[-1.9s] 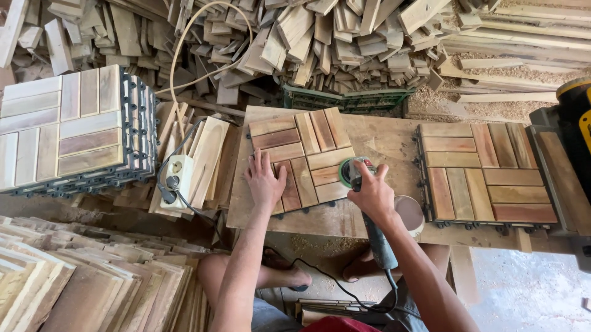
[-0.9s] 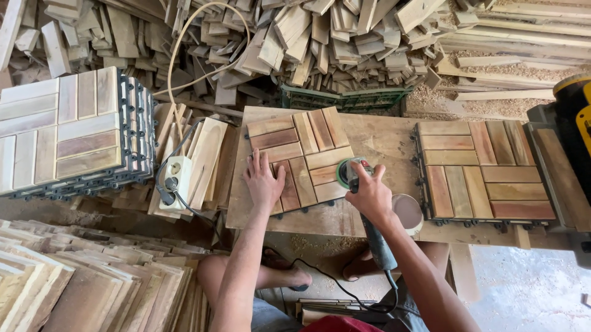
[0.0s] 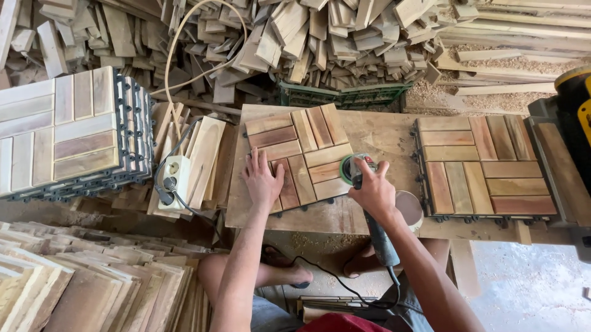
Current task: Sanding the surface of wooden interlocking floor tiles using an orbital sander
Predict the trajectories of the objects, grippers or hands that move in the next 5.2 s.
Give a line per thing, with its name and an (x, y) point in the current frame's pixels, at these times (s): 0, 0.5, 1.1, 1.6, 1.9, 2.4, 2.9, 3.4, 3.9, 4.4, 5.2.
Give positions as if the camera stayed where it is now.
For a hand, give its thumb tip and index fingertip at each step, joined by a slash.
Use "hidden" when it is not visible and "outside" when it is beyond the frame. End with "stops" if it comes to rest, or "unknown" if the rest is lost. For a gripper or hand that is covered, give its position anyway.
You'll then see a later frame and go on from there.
handheld electric sander with green pad: (369, 206) (369, 206) (348, 211) (353, 212) (370, 206) (346, 213) (360, 212) (361, 213) (348, 220) (376, 213) (357, 212)
right hand: (355, 191)/(356, 161) (355, 190)/(357, 160) (332, 198)/(331, 167) (337, 199)/(335, 169) (356, 192)/(358, 162) (331, 201)/(329, 170) (344, 200)/(344, 170) (346, 199)/(347, 170) (329, 208)/(327, 176) (360, 198)/(363, 168) (341, 200)/(341, 168)

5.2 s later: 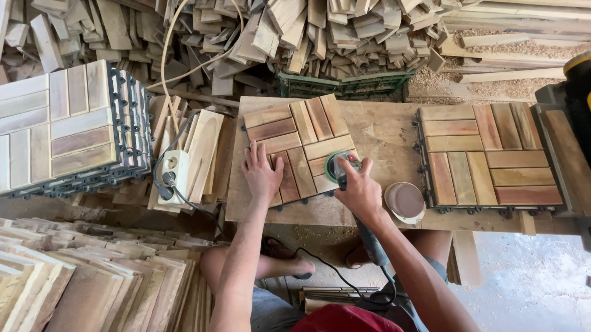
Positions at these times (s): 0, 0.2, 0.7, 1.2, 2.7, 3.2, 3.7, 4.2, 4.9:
handheld electric sander with green pad: (357, 205) (362, 204) (370, 206) (371, 204) (371, 204) (373, 203) (375, 203) stops
right hand: (341, 193)/(341, 160) (346, 191)/(346, 160) (354, 191)/(356, 160) (355, 189)/(358, 159) (355, 189)/(357, 159) (357, 188)/(360, 158) (359, 188)/(363, 158) (362, 188)/(365, 158) (363, 190)/(368, 159)

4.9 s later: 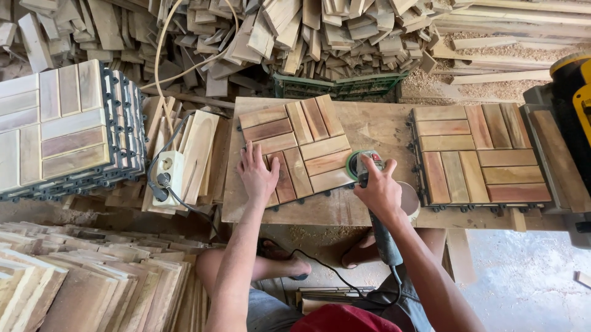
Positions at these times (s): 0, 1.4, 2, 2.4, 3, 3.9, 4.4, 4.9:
handheld electric sander with green pad: (375, 205) (354, 210) (360, 211) (344, 220) (373, 214) (353, 218) (371, 213) (370, 215)
right hand: (359, 189)/(364, 159) (338, 198)/(336, 167) (345, 197)/(346, 168) (325, 211)/(320, 179) (358, 198)/(361, 168) (337, 206)/(335, 174) (356, 198)/(358, 168) (355, 200)/(357, 169)

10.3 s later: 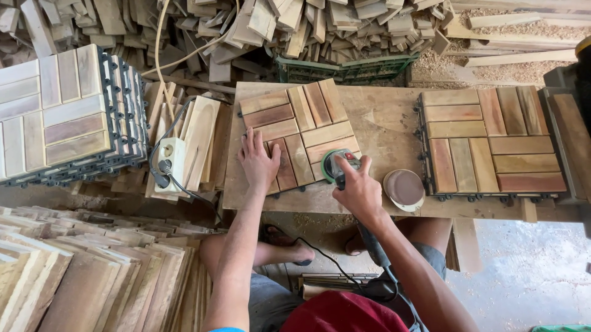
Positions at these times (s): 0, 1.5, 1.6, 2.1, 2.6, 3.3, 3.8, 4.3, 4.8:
handheld electric sander with green pad: (356, 204) (337, 199) (340, 197) (368, 186) (340, 191) (354, 184) (351, 184) stops
right hand: (339, 192)/(337, 160) (319, 187)/(315, 154) (323, 186)/(319, 153) (352, 173)/(355, 141) (323, 180)/(320, 147) (338, 171)/(339, 138) (336, 172)/(335, 140) stops

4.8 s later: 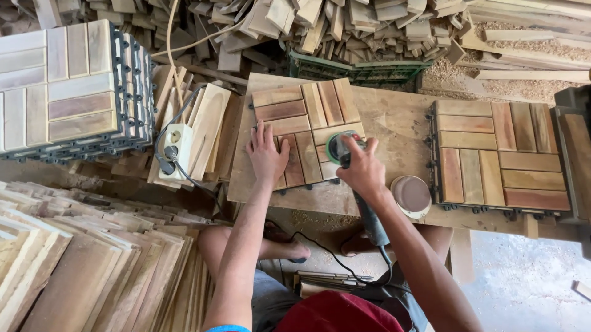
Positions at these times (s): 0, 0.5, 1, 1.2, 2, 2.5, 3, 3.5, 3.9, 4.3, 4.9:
handheld electric sander with green pad: (357, 184) (354, 182) (347, 181) (362, 177) (376, 169) (360, 164) (349, 165) (368, 160) (340, 166) (339, 163) (366, 160)
right hand: (343, 172)/(344, 140) (339, 168)/(342, 136) (331, 167)/(330, 136) (347, 163)/(348, 131) (362, 155)/(368, 124) (345, 151)/(349, 119) (333, 152)/(332, 122) (355, 145)/(360, 114) (324, 153)/(322, 123) (322, 151)/(321, 121) (351, 146)/(355, 116)

